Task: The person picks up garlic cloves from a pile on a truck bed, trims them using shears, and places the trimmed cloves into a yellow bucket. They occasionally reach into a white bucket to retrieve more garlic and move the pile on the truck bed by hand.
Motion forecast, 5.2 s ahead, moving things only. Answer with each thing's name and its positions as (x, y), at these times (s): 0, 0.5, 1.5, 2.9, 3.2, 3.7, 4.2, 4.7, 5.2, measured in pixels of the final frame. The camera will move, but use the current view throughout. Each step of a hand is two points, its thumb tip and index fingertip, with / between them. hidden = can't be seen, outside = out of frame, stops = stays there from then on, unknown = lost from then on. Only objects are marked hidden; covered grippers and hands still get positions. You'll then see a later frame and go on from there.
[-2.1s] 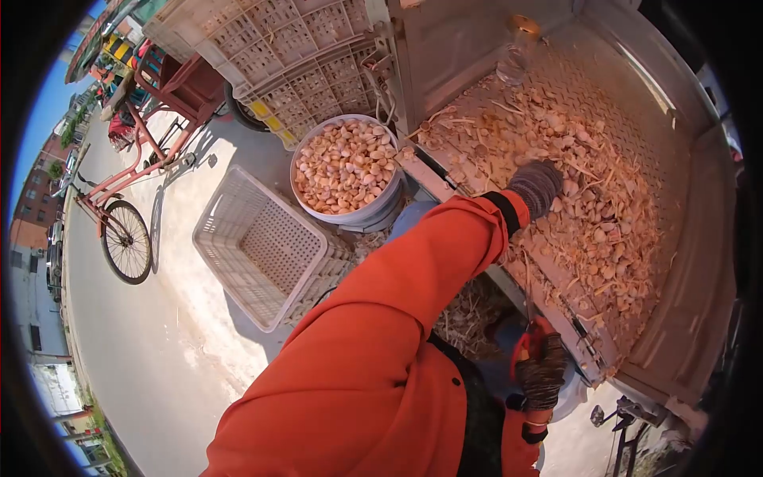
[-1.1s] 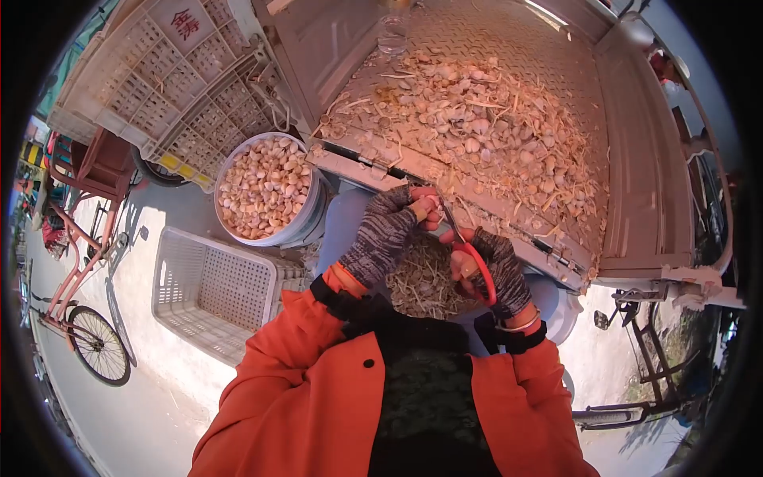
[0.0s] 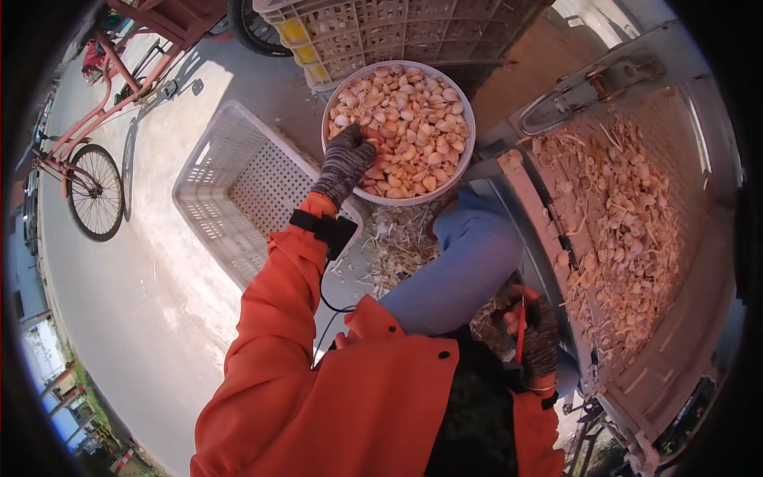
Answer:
red-handled shears: (522, 317) (523, 319) (540, 375) (591, 400) (581, 401) (636, 353) (621, 373) (611, 377) (607, 393)
garlic clove: hidden hidden (619, 380) (608, 380) (598, 379) hidden hidden hidden hidden
garlic clove: hidden hidden hidden hidden hidden hidden (653, 296) (637, 313) (628, 374)
left hand: (371, 152)/(371, 140) (346, 144)/(341, 138) (615, 384)/(623, 380) (609, 383)/(611, 373) (597, 381)/(600, 375) (634, 330)/(641, 320) (646, 308)/(653, 287) (629, 324)/(636, 311) (626, 376)/(635, 364)
right hand: (507, 323)/(518, 289) (509, 324)/(521, 295) (537, 373)/(549, 364) (582, 403)/(599, 395) (571, 407)/(577, 395) (629, 356)/(637, 343) (615, 376)/(626, 364) (595, 384)/(616, 375) (593, 397)/(612, 389)

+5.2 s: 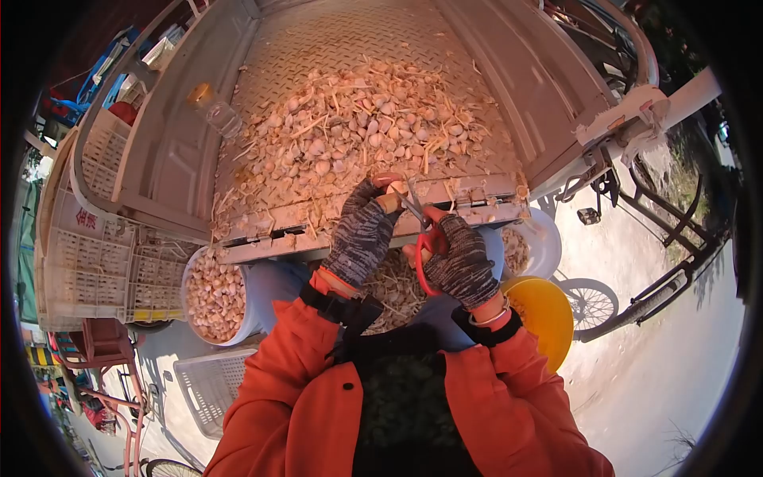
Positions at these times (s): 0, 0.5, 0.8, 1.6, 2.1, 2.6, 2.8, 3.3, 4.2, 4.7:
red-handled shears: (424, 222) (442, 158) (441, 168) (457, 189) (440, 221) (446, 142) (448, 150) (432, 146) (423, 212) (411, 230)
garlic clove: hidden hidden hidden (409, 162) (403, 198) hidden hidden hidden hidden hidden
garlic clove: hidden hidden hidden hidden hidden hidden hidden (403, 146) (363, 196) (369, 205)
left hand: (390, 197)/(389, 177) (394, 163)/(393, 162) (406, 177)/(400, 164) (404, 161)/(412, 155) (403, 200)/(410, 193) (411, 150)/(405, 143) (413, 154)/(407, 134) (411, 156)/(407, 153) (362, 197)/(376, 184) (371, 212)/(375, 183)
right hand: (410, 250)/(426, 212) (439, 167)/(439, 144) (448, 183)/(445, 166) (461, 202)/(455, 177) (440, 229)/(434, 213) (447, 153)/(452, 138) (448, 161)/(453, 149) (423, 156)/(421, 136) (413, 240)/(418, 199) (408, 247)/(403, 231)

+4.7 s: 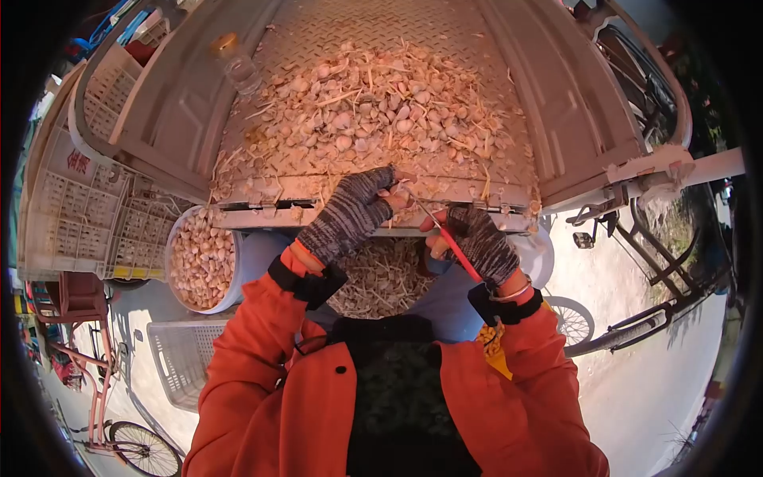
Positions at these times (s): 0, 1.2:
red-handled shears: (439, 227) (536, 327)
left hand: (400, 201)/(409, 171) (187, 261)/(177, 255)
right hand: (433, 243)/(428, 226) (533, 332)/(541, 320)

